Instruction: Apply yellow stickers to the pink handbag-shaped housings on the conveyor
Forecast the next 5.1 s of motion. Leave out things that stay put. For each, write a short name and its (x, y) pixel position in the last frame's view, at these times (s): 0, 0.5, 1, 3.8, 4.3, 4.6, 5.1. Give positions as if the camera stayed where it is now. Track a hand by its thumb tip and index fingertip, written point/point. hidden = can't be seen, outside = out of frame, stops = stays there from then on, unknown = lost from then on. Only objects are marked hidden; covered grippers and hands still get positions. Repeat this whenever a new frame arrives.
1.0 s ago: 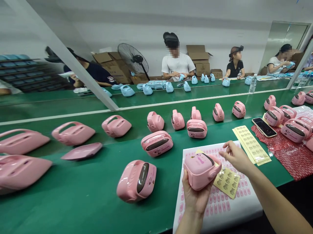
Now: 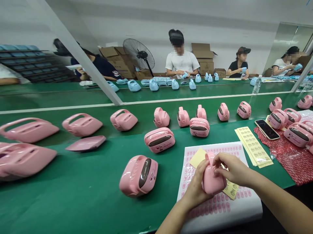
pink handbag-shaped housing: (213, 176) (213, 176) (212, 176) (219, 129) (222, 130) stops
pink handbag-shaped housing: (223, 112) (223, 112) (223, 112) (223, 112) (233, 104) (241, 116) (190, 166)
yellow sticker sheet: (226, 185) (226, 185) (226, 185) hidden hidden (215, 167) (219, 174)
right hand: (218, 171)/(214, 169) (218, 169)/(213, 178) (216, 175)/(211, 159) (224, 129)/(224, 128) (239, 108)/(241, 108) (255, 114)/(252, 115) (220, 165)/(218, 169)

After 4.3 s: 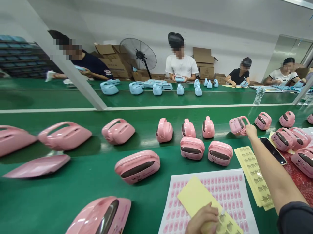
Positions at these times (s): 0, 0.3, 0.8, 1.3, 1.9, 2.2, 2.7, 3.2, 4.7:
pink handbag-shaped housing: (239, 126) (252, 144) (180, 225) (189, 215) (197, 212) (197, 210) (202, 210) (200, 205) (204, 210)
yellow sticker sheet: hidden (213, 224) (217, 222) (218, 222) (222, 233) (223, 231) outside outside outside
right hand: (242, 124)/(244, 123) (263, 136)/(258, 135) (219, 204)/(216, 207) (221, 208)/(217, 212) (221, 215)/(217, 218) (221, 207)/(217, 207) (220, 217)/(216, 211) (217, 215)/(212, 209) (209, 203)/(213, 207)

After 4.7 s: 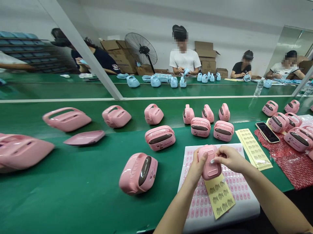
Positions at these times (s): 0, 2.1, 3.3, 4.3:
pink handbag-shaped housing: (209, 162) (202, 161) (203, 171) (220, 181)
left hand: (207, 151)/(206, 146) (196, 153)/(199, 147) (190, 170)/(202, 156) (210, 201)/(205, 167)
right hand: (213, 160)/(216, 161) (227, 208)/(223, 208) (212, 166)/(212, 165) (220, 173)/(217, 171)

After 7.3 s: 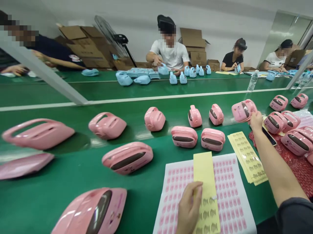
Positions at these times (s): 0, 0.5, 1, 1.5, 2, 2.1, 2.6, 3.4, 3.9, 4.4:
pink handbag-shaped housing: hidden (180, 226) (148, 227) (161, 220) (176, 209) (177, 207) (180, 207) (180, 206) (180, 206) (180, 201)
yellow sticker sheet: (205, 194) (208, 200) (205, 192) (205, 205) (205, 213) (204, 214) (205, 216) (204, 219) (201, 220) (201, 217)
left hand: (200, 188)/(202, 186) (155, 231)/(176, 191) outside/(131, 201) (143, 205)/(158, 187) (166, 189)/(173, 181) (166, 188)/(173, 180) (173, 186)/(179, 175) (173, 185)/(179, 174) (171, 186)/(178, 176) (171, 183)/(176, 175)

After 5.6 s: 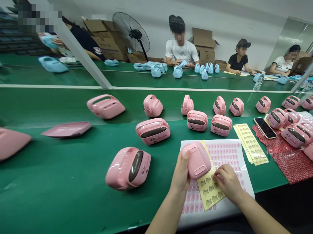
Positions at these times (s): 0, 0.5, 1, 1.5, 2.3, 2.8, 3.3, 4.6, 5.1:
pink handbag-shaped housing: (197, 159) (198, 161) (199, 160) (200, 161) (200, 160) (204, 162) (205, 162) (196, 154) (196, 155)
yellow sticker sheet: (208, 179) (209, 181) (208, 183) (209, 184) (208, 185) (208, 180) stops
left hand: (190, 148)/(192, 146) (190, 148)/(192, 146) (193, 148)/(194, 145) (193, 149)/(193, 145) (194, 149)/(196, 145) (201, 150)/(199, 144) (201, 150)/(200, 144) (187, 144)/(191, 142) (187, 146)/(191, 144)
right hand: (217, 175)/(214, 179) (216, 170)/(214, 173) (217, 176)/(215, 178) (216, 172)/(213, 175) (218, 181)/(216, 184) (209, 158)/(211, 160) (208, 156)/(210, 158) (220, 206)/(212, 203) (215, 203)/(208, 196)

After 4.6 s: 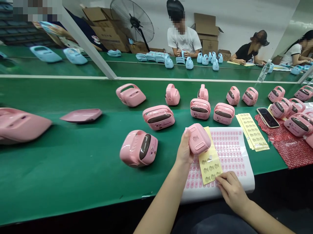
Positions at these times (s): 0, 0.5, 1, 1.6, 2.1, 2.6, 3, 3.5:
pink handbag-shaped housing: (198, 138) (198, 140) (197, 142) (200, 147) (198, 142) (202, 146) (201, 151) (201, 151)
left hand: (189, 129)/(194, 128) (190, 130)/(194, 130) (183, 138)/(193, 132) (192, 147)/(199, 138) (192, 146)/(198, 133) unknown
right hand: (221, 185)/(213, 182) (215, 182)/(210, 175) (224, 157)/(221, 158) (210, 146)/(209, 151) (208, 145)/(208, 148) (206, 150)/(208, 146) (210, 153)/(209, 149) (212, 154)/(206, 148)

